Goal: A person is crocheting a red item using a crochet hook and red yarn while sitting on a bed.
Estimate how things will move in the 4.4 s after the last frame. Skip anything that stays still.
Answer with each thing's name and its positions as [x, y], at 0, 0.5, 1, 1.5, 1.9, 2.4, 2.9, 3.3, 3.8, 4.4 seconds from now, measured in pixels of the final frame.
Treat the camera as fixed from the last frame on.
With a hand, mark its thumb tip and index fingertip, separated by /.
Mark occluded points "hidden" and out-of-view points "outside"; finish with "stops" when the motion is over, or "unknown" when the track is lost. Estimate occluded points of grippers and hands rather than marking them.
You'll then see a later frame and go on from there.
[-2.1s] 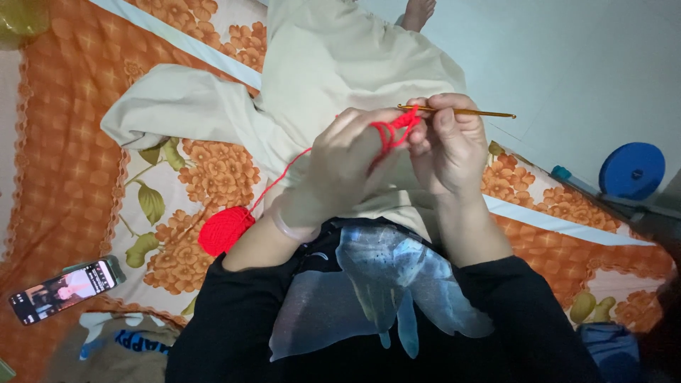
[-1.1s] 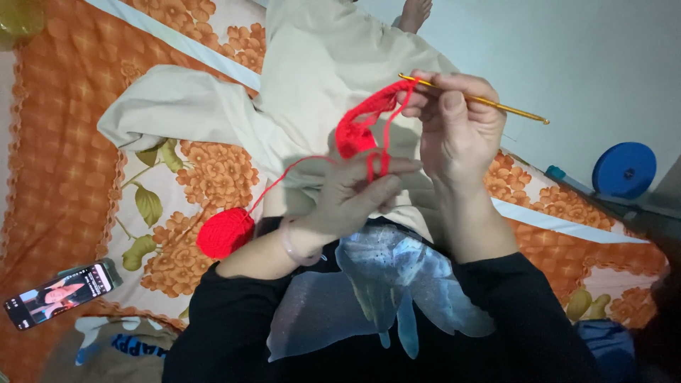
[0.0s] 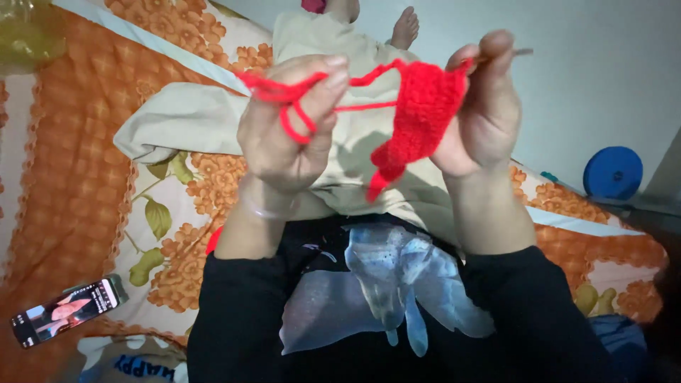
gold crochet hook: [495, 56] [467, 93] [478, 85] [476, 92] [468, 106] [491, 96] [481, 105] [483, 87] [460, 137] [481, 113]
red crocheted piece: [421, 115] [401, 118] [410, 152] [417, 142] [426, 104] [431, 130] [417, 145] [426, 115] [408, 111] [412, 136]
left hand: [332, 99]/[338, 76] [323, 121]/[339, 85] [344, 78]/[350, 43] [366, 36]/[387, 45] [438, 120]/[441, 94] [351, 79]/[373, 94] [286, 14]/[305, 58] [298, 169]/[284, 161] [430, 136]/[395, 98] [416, 135]/[420, 123]
right hand: [503, 54]/[500, 42] [469, 98]/[456, 91] [472, 120]/[467, 116] [470, 119]/[468, 122] [474, 109]/[470, 99] [484, 103]/[486, 105] [469, 130]/[460, 129] [467, 86]/[459, 84] [437, 118]/[433, 108] [450, 115]/[445, 97]

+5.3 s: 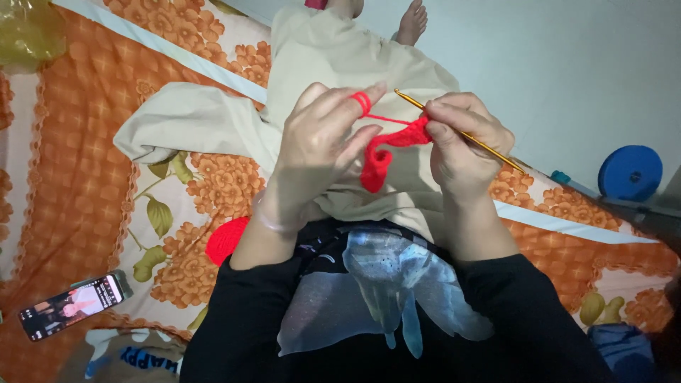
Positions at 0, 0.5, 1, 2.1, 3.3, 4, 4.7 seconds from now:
gold crochet hook: [460, 131] [461, 135] [459, 134] [488, 128] [462, 125] [443, 130] [458, 129]
red crocheted piece: [396, 140] [395, 142] [400, 138] [410, 133] [385, 139] [384, 130] [377, 140]
left hand: [381, 122]/[384, 90] [360, 129]/[358, 129] [386, 138]/[372, 79] [378, 140]/[386, 126] [349, 110]/[377, 134] [400, 127]/[399, 111] [382, 120]/[382, 104]
right hand: [427, 123]/[434, 107] [430, 124]/[438, 112] [430, 122]/[437, 110] [456, 113]/[465, 101] [428, 118]/[435, 110] [411, 119]/[416, 112] [424, 121]/[420, 118]

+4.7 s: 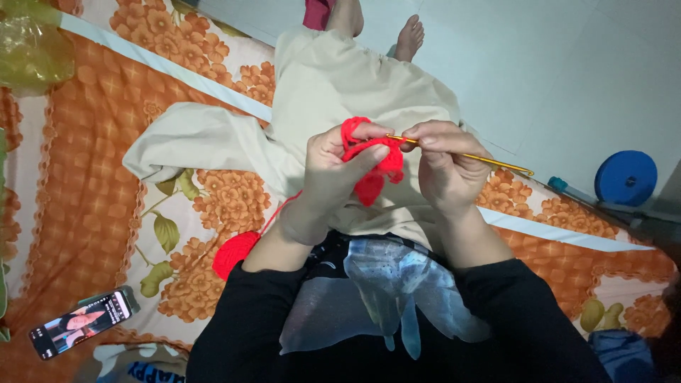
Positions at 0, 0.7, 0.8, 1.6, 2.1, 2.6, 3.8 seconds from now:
gold crochet hook: [460, 154] [469, 142] [470, 141] [480, 152] [475, 175] [460, 190] [442, 189]
left hand: [388, 146]/[387, 131] [388, 144]/[386, 135] [388, 145]/[387, 136] [384, 147]/[384, 139] [388, 151]/[387, 137] [387, 159]/[350, 102] [388, 157]/[341, 94]
right hand: [427, 147]/[423, 144] [440, 142]/[432, 141] [443, 141]/[433, 140] [439, 150]/[432, 149] [429, 155]/[424, 162] [426, 162]/[418, 171] [402, 171]/[407, 179]

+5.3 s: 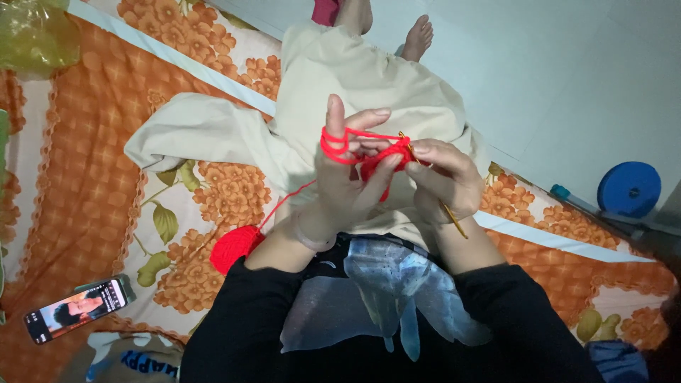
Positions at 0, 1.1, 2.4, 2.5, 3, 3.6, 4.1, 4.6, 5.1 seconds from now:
gold crochet hook: [434, 186] [448, 184] [455, 148] [457, 143] [446, 154] [450, 156] [451, 160] [452, 161] [457, 152]
red crocheted piece: [385, 162] [387, 164] [391, 161] [393, 161] [395, 159] [394, 173] [399, 171] stops
left hand: [395, 157]/[326, 97] [378, 146]/[340, 79] [392, 153]/[355, 88] [393, 154]/[357, 89] [409, 159]/[355, 89] [320, 135]/[328, 102] [402, 154]/[382, 111] [414, 152]/[413, 146] [409, 151]/[409, 145]
right hand: [400, 164]/[410, 164] [430, 167]/[416, 170] [430, 155]/[430, 140] [437, 147]/[432, 135] [423, 150]/[427, 137] [424, 155]/[431, 146] [420, 153]/[427, 153] [419, 151]/[431, 150] [430, 151]/[437, 150]

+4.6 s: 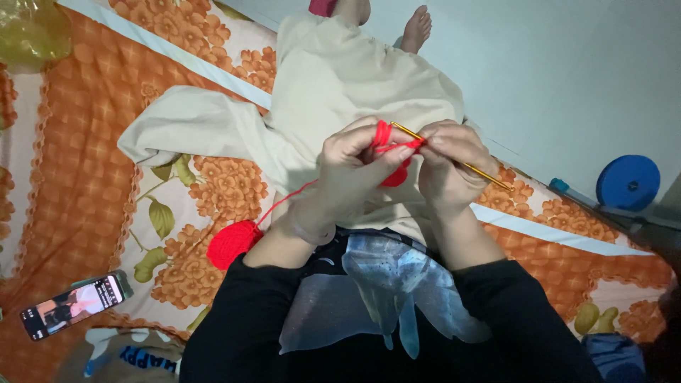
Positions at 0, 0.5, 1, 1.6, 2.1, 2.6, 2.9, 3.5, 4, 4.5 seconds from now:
gold crochet hook: [451, 156] [457, 148] [462, 143] [473, 136] [476, 125] [536, 107] [538, 98] [526, 81] [500, 95] [493, 114]
red crocheted piece: [398, 162] [397, 164] [394, 165] [399, 160] [401, 158] [420, 149] [414, 147] [408, 136] [418, 158] [408, 169]
left hand: [413, 147]/[411, 141] [408, 147]/[408, 141] [403, 158]/[402, 154] [404, 140]/[397, 128] [379, 124]/[402, 79] [233, 113]/[237, 115] [219, 126]/[201, 103] [251, 68]/[288, 9] [322, 121]/[386, 182] [387, 141]/[393, 137]
right hand: [418, 147]/[430, 146] [429, 147]/[436, 146] [421, 146]/[435, 143] [436, 139]/[448, 136] [441, 132]/[447, 129] [499, 111]/[504, 111] [488, 109]/[497, 104] [465, 106]/[468, 104] [466, 117]/[469, 112] [453, 141]/[455, 134]

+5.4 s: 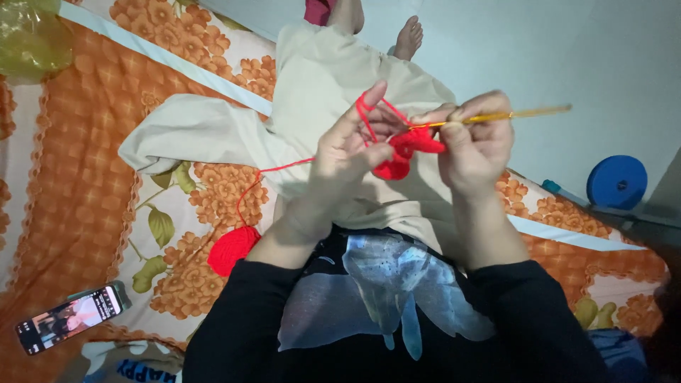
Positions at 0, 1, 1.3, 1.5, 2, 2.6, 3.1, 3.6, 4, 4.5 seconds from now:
gold crochet hook: [490, 117] [489, 147] [487, 149] [490, 158] [492, 167] [475, 193] [446, 186] [464, 179] [496, 159] [473, 132]
red crocheted piece: [405, 149] [391, 164] [391, 162] [392, 160] [390, 162] [394, 162] [404, 172] [383, 151] [388, 155] [393, 159]
left hand: [390, 154]/[374, 86] [397, 154]/[383, 92] [400, 154]/[393, 90] [400, 152]/[397, 85] [404, 151]/[389, 92] [409, 155]/[382, 85] [409, 144]/[369, 85] [401, 141]/[377, 94] [397, 145]/[387, 89] [402, 146]/[395, 87]
right hand: [445, 121]/[460, 114] [443, 151]/[457, 147] [441, 151]/[456, 147] [439, 158]/[454, 153] [443, 157]/[455, 154] [455, 164]/[439, 167] [415, 153]/[429, 162] [439, 160]/[435, 152] [443, 151]/[453, 148] [435, 140]/[444, 134]

